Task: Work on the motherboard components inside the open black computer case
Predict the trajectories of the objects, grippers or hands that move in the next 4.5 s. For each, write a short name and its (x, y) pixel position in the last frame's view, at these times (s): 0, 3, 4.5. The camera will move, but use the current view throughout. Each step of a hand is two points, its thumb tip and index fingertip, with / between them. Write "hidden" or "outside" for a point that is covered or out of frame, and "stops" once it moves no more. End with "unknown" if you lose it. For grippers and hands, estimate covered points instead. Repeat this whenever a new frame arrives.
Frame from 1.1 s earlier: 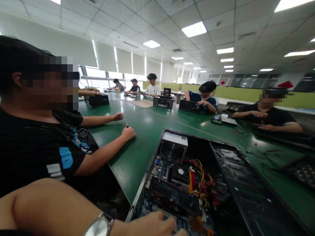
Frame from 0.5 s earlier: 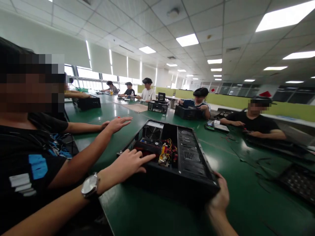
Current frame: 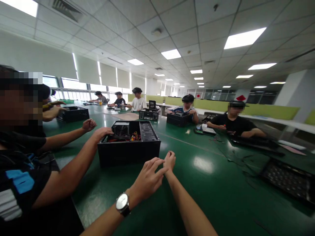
black computer case with yellow-labelled power supply: hidden outside (151, 166)
round CPU cooler with blue fan: hidden (175, 192) (152, 159)
left hand: (160, 175)/(168, 168) (166, 208)/(191, 190) (146, 179)/(156, 170)
right hand: (166, 149)/(168, 149) (184, 184)/(184, 182) (169, 160)/(172, 158)

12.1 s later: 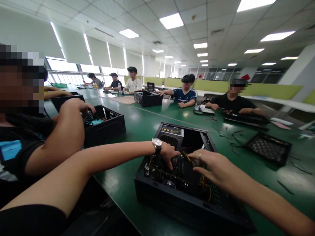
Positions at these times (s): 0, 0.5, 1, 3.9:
left hand: (172, 169)/(181, 154) (166, 156)/(179, 138) (166, 156)/(175, 138) (167, 153)/(174, 146)
right hand: (196, 167)/(187, 158) (181, 164)/(177, 159) (171, 155)/(169, 152) (159, 144)/(157, 140)

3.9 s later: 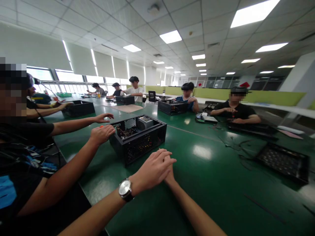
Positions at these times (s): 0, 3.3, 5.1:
black computer case with red expansion card: hidden (182, 187) (173, 171)
left hand: (169, 169)/(176, 161) (159, 161)/(169, 143) (148, 206)/(145, 183)
right hand: (160, 158)/(158, 153) (167, 160)/(169, 158) (225, 171)/(216, 170)

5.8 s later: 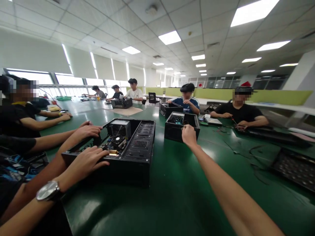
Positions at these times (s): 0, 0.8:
black computer case with red expansion card: (118, 152) (90, 143)
left hand: (108, 162)/(109, 155) (125, 204)/(136, 192)

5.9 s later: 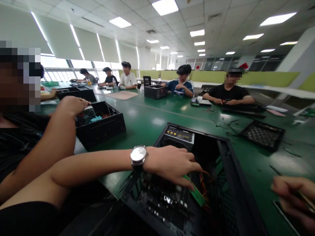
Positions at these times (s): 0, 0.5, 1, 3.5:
green RAM stick: (195, 191) (191, 190) (195, 191) (199, 180)
left hand: (192, 194)/(197, 174) (164, 173)/(183, 165) (162, 175)/(180, 158) outside/(213, 225)

